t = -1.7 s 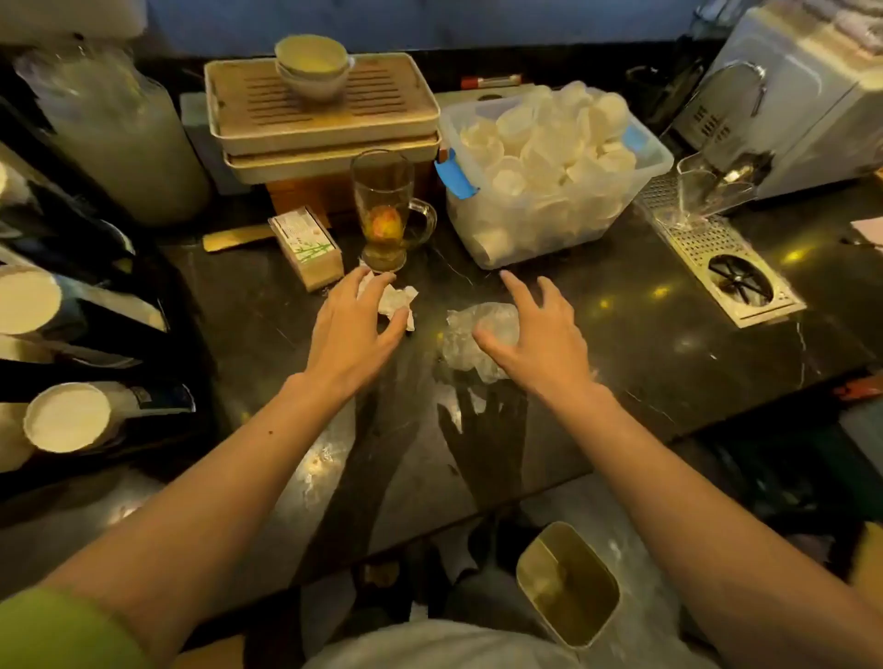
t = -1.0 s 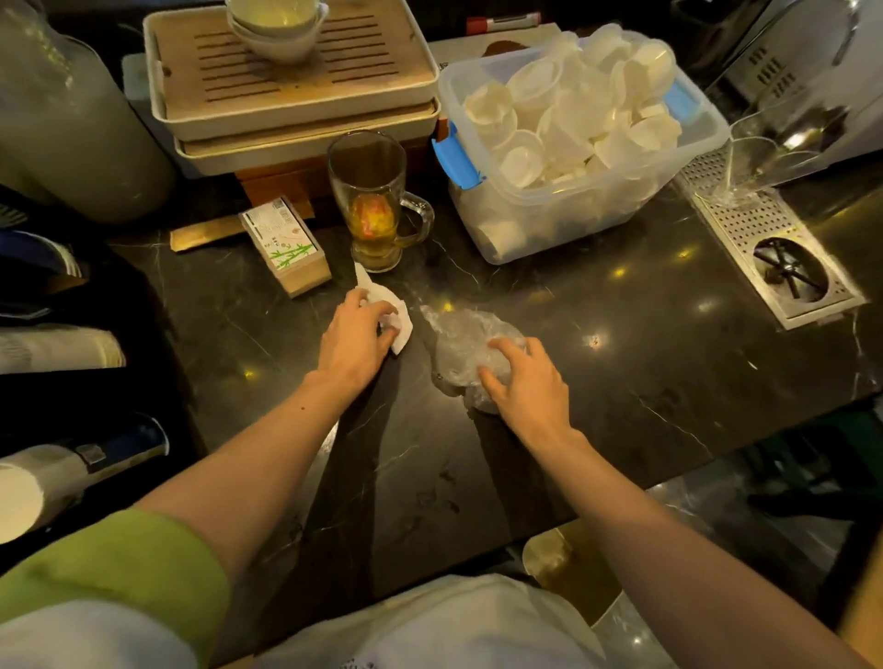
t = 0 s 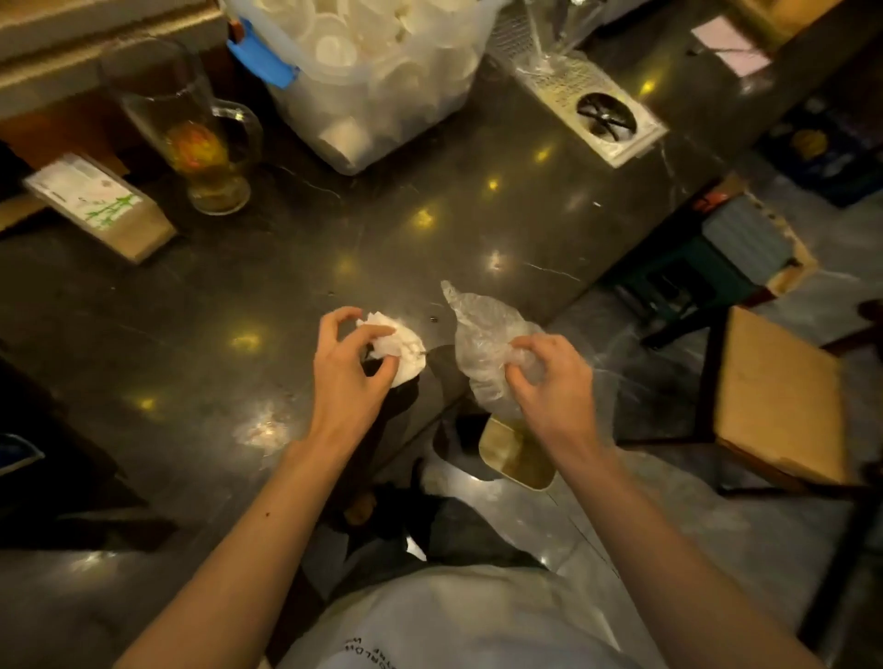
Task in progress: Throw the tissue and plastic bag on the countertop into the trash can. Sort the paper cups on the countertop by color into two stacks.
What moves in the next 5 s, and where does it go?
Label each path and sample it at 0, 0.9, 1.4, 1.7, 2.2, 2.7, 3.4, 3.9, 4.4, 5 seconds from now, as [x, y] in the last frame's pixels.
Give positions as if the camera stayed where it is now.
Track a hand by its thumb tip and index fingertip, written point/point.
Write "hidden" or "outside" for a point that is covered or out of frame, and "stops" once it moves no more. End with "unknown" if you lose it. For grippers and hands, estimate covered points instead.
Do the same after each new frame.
crumpled white tissue: [395, 348] [583, 517] [536, 445] [521, 437] [517, 437] [513, 433] [527, 433] stops
clear plastic bag: [488, 345] [635, 526] [577, 462] [554, 452] [535, 446] [531, 438] [526, 454] stops
left hand: [399, 359]/[399, 341] [583, 520]/[583, 499] [534, 445]/[537, 430] [521, 438]/[522, 425] [515, 434]/[517, 427] [512, 436]/[512, 424] [542, 442]/[538, 433] [607, 423]/[594, 403] [703, 351]/[681, 315] outside
right hand: [519, 366]/[519, 350] [665, 547]/[657, 529] [597, 470]/[596, 463] [565, 459]/[568, 457] [541, 450]/[547, 448] [531, 446]/[540, 439] [557, 450]/[561, 438] [641, 432]/[648, 409] [735, 353]/[747, 312] outside

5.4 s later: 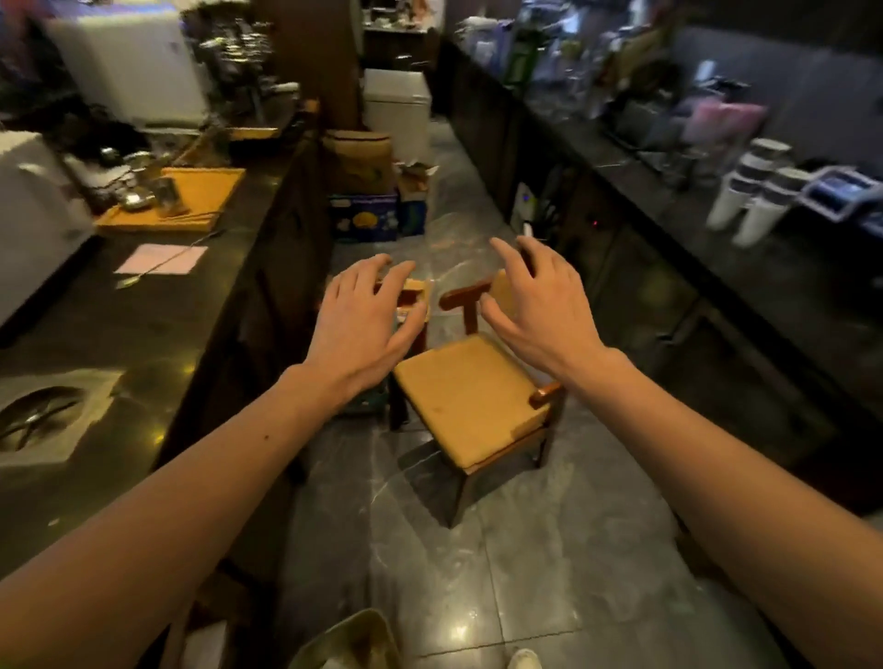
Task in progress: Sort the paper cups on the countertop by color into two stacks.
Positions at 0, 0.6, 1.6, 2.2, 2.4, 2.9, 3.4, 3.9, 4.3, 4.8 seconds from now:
blue paper cup: [786, 183] [786, 183] [786, 183] [786, 183] [786, 183] [803, 183] [821, 167] [872, 176] [848, 230] [838, 226]
left hand: [438, 298]/[423, 261] [787, 235]/[772, 208] [798, 188]/[792, 175] [802, 188]/[795, 171] [795, 196]/[793, 174] [796, 196]/[791, 182] [795, 201]/[794, 186] stops
right hand: [505, 290]/[520, 238] [848, 239]/outside [834, 192]/[871, 175] [814, 184]/[848, 178] [804, 182]/[839, 179] [797, 181]/[829, 181] [824, 167]/[851, 163] [879, 174]/outside [847, 229]/outside [831, 230]/[877, 234]

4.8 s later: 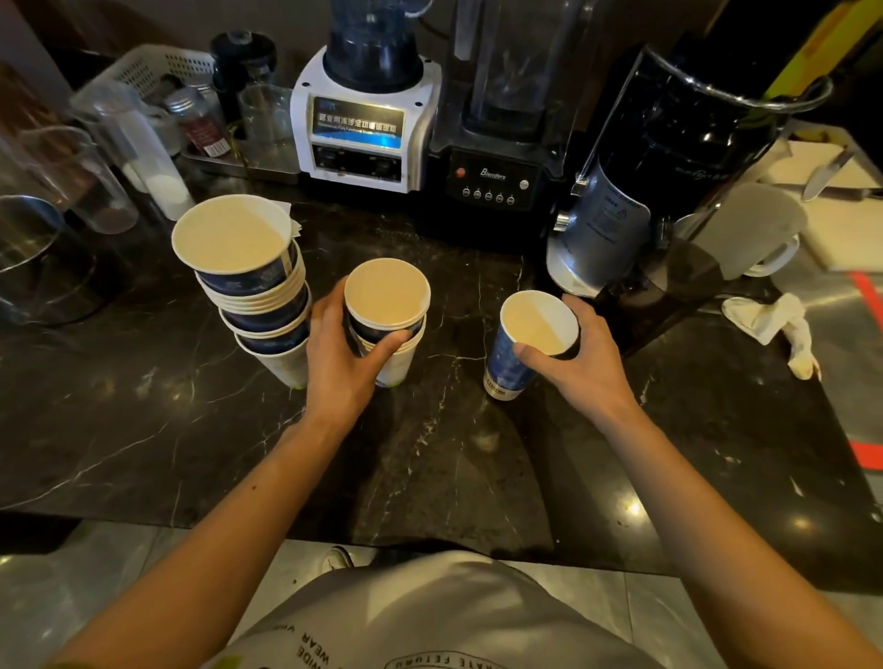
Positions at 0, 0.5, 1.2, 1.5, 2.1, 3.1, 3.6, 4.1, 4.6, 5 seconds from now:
blue paper cup: [527, 346] [525, 383] [492, 404] stops
white paper cup: [386, 298] [386, 298] [388, 300] [384, 299] [487, 256] [445, 406] [422, 406] stops
blue paper cup: [382, 332] [382, 332] [382, 332] [382, 332] [382, 332] [382, 332] [382, 332] [388, 309] [426, 260] [577, 294]
left hand: [404, 329]/[353, 277] [402, 329]/[352, 277] [396, 335]/[350, 283] [402, 334]/[352, 282] [404, 338]/[356, 285] [403, 358]/[354, 293] stops
right hand: [519, 353]/[563, 301] [506, 402]/[556, 332] [373, 332]/[415, 260] [374, 322]/[411, 246] [531, 250]/[591, 194] [438, 421]/[466, 344] [421, 433]/[448, 354] [369, 344]/[420, 252] [428, 265]/[493, 182] [598, 300]/[669, 221]

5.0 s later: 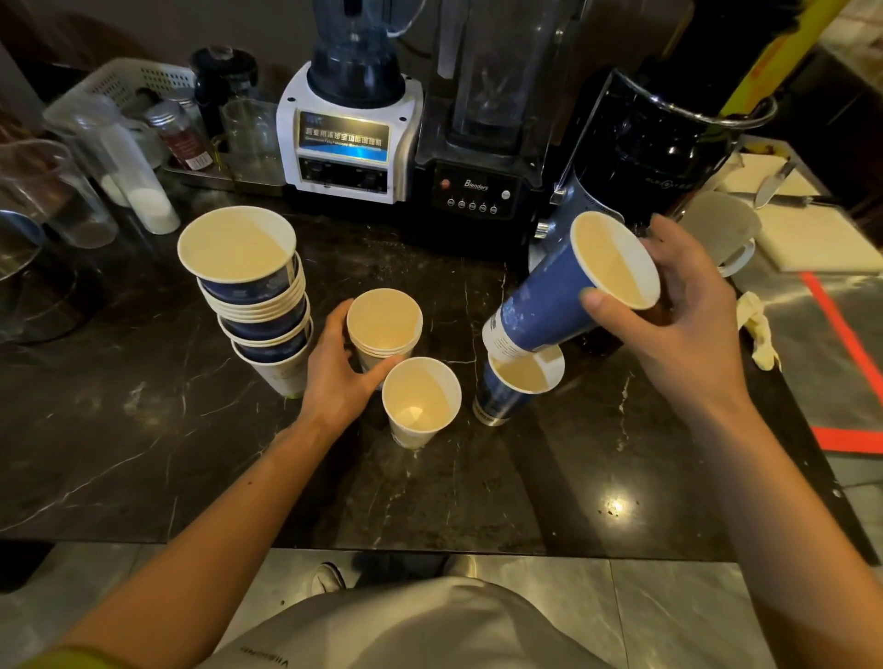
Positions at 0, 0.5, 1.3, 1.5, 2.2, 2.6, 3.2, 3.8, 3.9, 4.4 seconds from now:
blue paper cup: [568, 291] [532, 357] [514, 350] [509, 350] [502, 353] [505, 353] [479, 348] stops
stack of white paper cups: [385, 332] [386, 330] [403, 284] [414, 339] [402, 382] [396, 380] stops
blue paper cup: [241, 258] [241, 258] [241, 258] [241, 258] [241, 258] [241, 258] [241, 258] [254, 210] [304, 165] [517, 153]
left hand: [404, 359]/[354, 300] [406, 354]/[357, 297] [413, 296]/[353, 233] [422, 351]/[372, 285] [417, 413]/[370, 346] [419, 420]/[360, 344] [305, 373]/[217, 324] [317, 325]/[263, 265] [334, 313]/[286, 250] [413, 293]/[375, 228]
right hand: [588, 295]/[646, 223] [519, 382]/[564, 304] [495, 365]/[542, 304] [489, 364]/[536, 300] [485, 376]/[534, 311] [474, 362]/[529, 281] [278, 323]/[324, 229] [269, 229]/[311, 162] [312, 185]/[358, 126] [554, 166]/[617, 126]

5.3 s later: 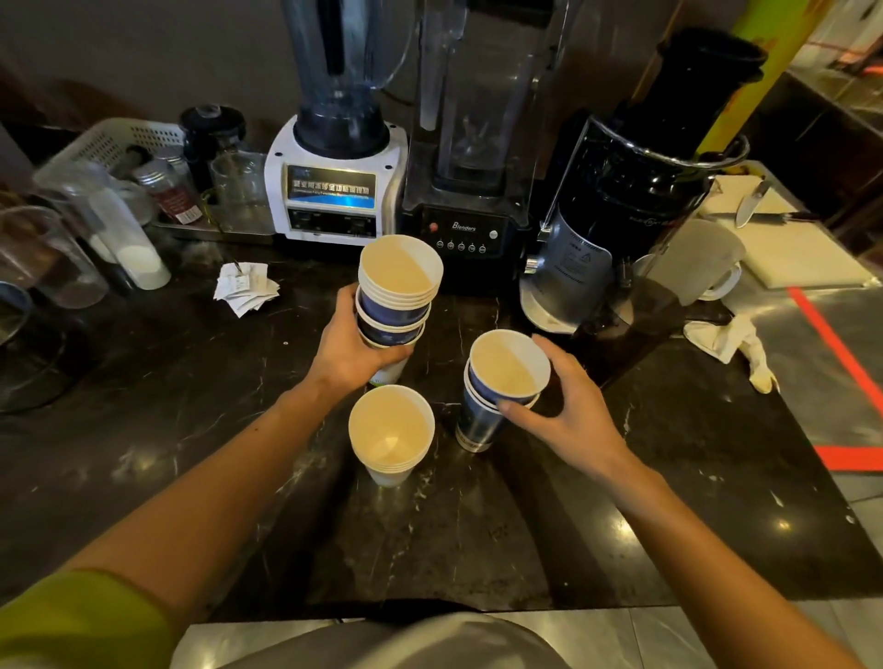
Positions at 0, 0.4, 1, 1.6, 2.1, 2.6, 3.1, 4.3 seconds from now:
blue paper cup: [502, 377] [486, 394] stops
stack of white paper cups: [400, 273] [400, 273] [374, 286] [380, 268] [431, 228] [424, 349] [386, 419] [372, 432]
blue paper cup: [393, 313] [393, 313] [393, 313] [393, 313] [393, 313] [393, 313] [393, 313] [371, 299]
left hand: [409, 349]/[369, 286] [409, 360]/[372, 297] [390, 335]/[348, 271] [390, 329]/[359, 279] [395, 329]/[357, 274] [349, 426]/[326, 383] [406, 475]/[371, 404] [394, 355]/[359, 297]
right hand: [501, 402]/[533, 335] [450, 359]/[490, 280] [368, 317]/[390, 258] [381, 273]/[401, 230] [484, 213]/[508, 191] [465, 343]/[486, 289] [396, 454]/[401, 360] [380, 294]/[410, 250]

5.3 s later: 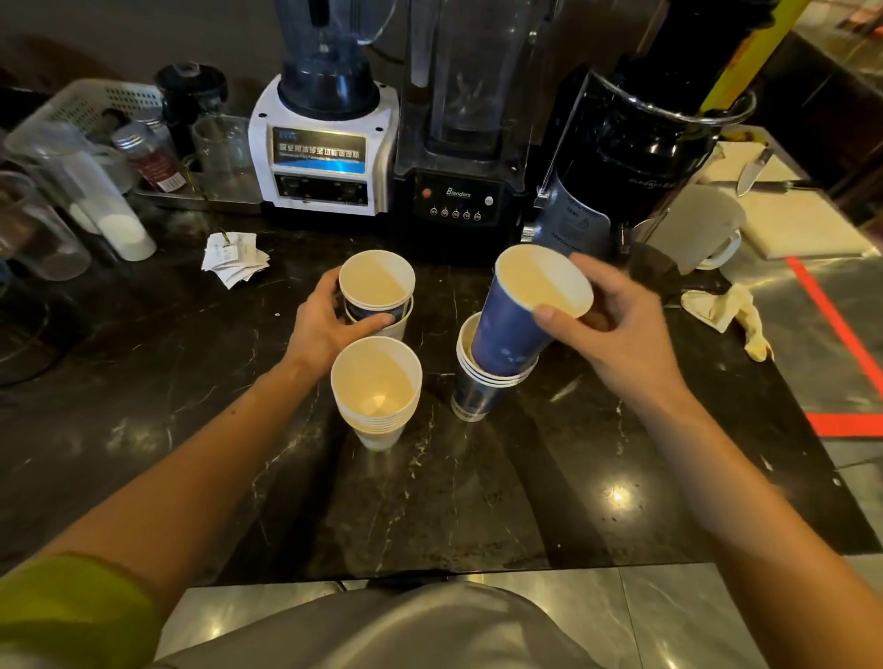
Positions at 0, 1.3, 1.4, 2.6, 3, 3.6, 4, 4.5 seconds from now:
blue paper cup: [526, 313] [483, 350] stops
white paper cup: [377, 283] [373, 280] [376, 282] [394, 348] [383, 380] stops
blue paper cup: [375, 313] [375, 313] [375, 313] [375, 313] [375, 313] [367, 297] [389, 255] [524, 247]
white paper cup: [389, 330] [389, 330] [389, 330] [389, 330] [389, 330] [389, 330] [355, 311] [305, 257]
left hand: [384, 319]/[349, 266] [389, 324]/[358, 271] [391, 326]/[361, 271] [310, 360]/[356, 349] [325, 356]/[375, 350] [389, 347]/[363, 291] [391, 336]/[361, 285] [339, 265]/[275, 200]
right hand: [535, 318]/[551, 266] [360, 308]/[375, 225] [365, 311]/[378, 226] [391, 364]/[393, 278] [372, 405]/[368, 308] [365, 319]/[379, 262] [398, 243]/[418, 212] [595, 231]/[610, 199]

